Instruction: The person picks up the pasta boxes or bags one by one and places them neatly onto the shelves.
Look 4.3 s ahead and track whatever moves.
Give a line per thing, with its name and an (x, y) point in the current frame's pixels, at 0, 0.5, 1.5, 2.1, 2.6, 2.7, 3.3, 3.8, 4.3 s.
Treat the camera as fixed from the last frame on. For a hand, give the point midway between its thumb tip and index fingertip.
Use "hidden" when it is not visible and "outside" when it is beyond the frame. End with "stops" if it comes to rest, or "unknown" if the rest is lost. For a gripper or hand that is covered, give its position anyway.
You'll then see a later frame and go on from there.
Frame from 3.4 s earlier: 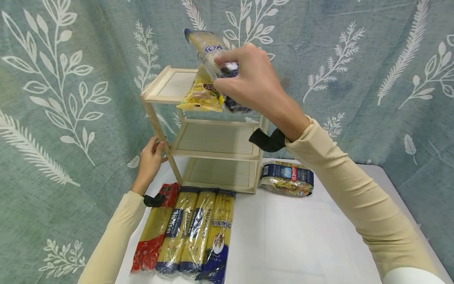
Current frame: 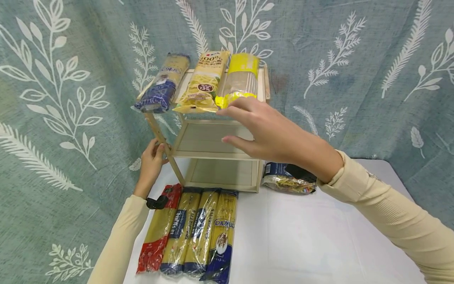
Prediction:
right hand: (212, 128) (237, 146) (265, 164) (274, 170) (279, 171) (280, 172) (283, 179) (283, 184) (282, 187)

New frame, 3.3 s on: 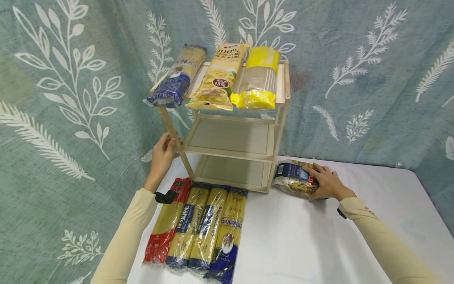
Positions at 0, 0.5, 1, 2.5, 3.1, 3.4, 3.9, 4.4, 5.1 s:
Agnesi tricolor pasta bag: (298, 179) (299, 184) (301, 189) (299, 218) (296, 220) (291, 222) (278, 217) (264, 206) (245, 173)
right hand: (296, 182) (296, 187) (295, 191) (293, 215) (290, 220) (286, 222) (275, 220) (262, 209) (242, 178)

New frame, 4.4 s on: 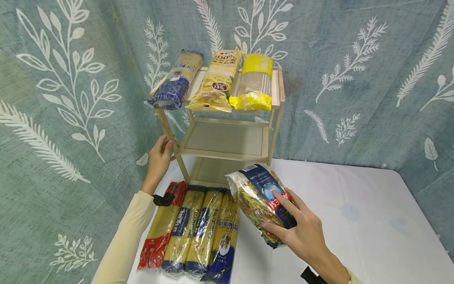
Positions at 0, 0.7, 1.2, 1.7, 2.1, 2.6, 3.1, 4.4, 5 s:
Agnesi tricolor pasta bag: (262, 202) (244, 171) (238, 143) (239, 128) (244, 125) (246, 125) (249, 131) stops
left hand: (166, 138) (166, 138) (166, 138) (166, 139) (166, 138) (166, 138) (167, 138) (187, 184) (205, 211)
right hand: (259, 207) (240, 177) (231, 144) (229, 122) (233, 122) (236, 124) (234, 131) (264, 120) (264, 122)

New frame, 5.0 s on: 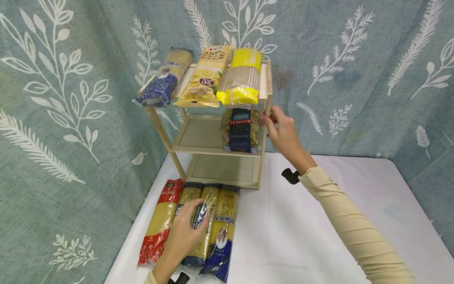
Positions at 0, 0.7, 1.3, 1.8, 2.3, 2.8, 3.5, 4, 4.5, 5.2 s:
blue Ankara spaghetti bag: (223, 229) (223, 229) (226, 228) (227, 227) (227, 227) (227, 227) (218, 219) (209, 215) (206, 213) (199, 204)
left hand: (199, 206) (219, 235) (228, 242) (227, 240) (226, 237) (222, 238) (212, 229) (203, 225) (200, 224) (191, 217)

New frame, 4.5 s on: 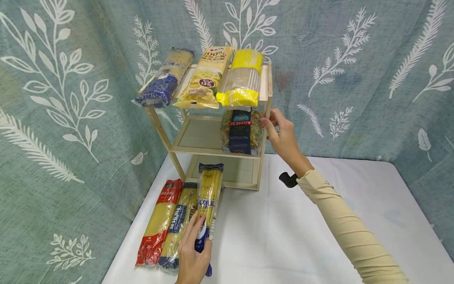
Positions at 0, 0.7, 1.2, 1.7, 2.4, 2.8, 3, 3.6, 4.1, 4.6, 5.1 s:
blue Ankara spaghetti bag: (205, 215) (197, 205) (193, 188) (195, 172) (198, 154) (199, 144) (200, 139) (202, 130) (205, 131) stops
left hand: (198, 225) (189, 219) (185, 200) (187, 184) (189, 166) (190, 153) (191, 147) (195, 134) (202, 139) (201, 143) (196, 146)

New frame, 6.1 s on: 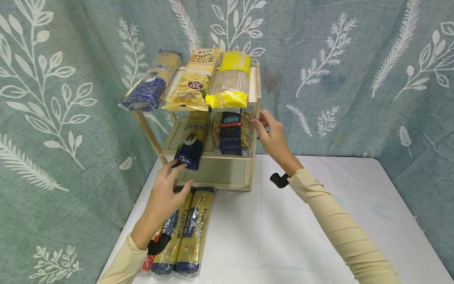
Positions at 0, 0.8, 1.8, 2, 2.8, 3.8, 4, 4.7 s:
spaghetti bag with navy label: (195, 230) (195, 230) (195, 230) (195, 230) (199, 227) (199, 226) (200, 226) (202, 212)
left hand: (181, 173) (181, 196) (187, 222) (189, 227) (199, 236) (193, 234) (194, 234) (196, 222)

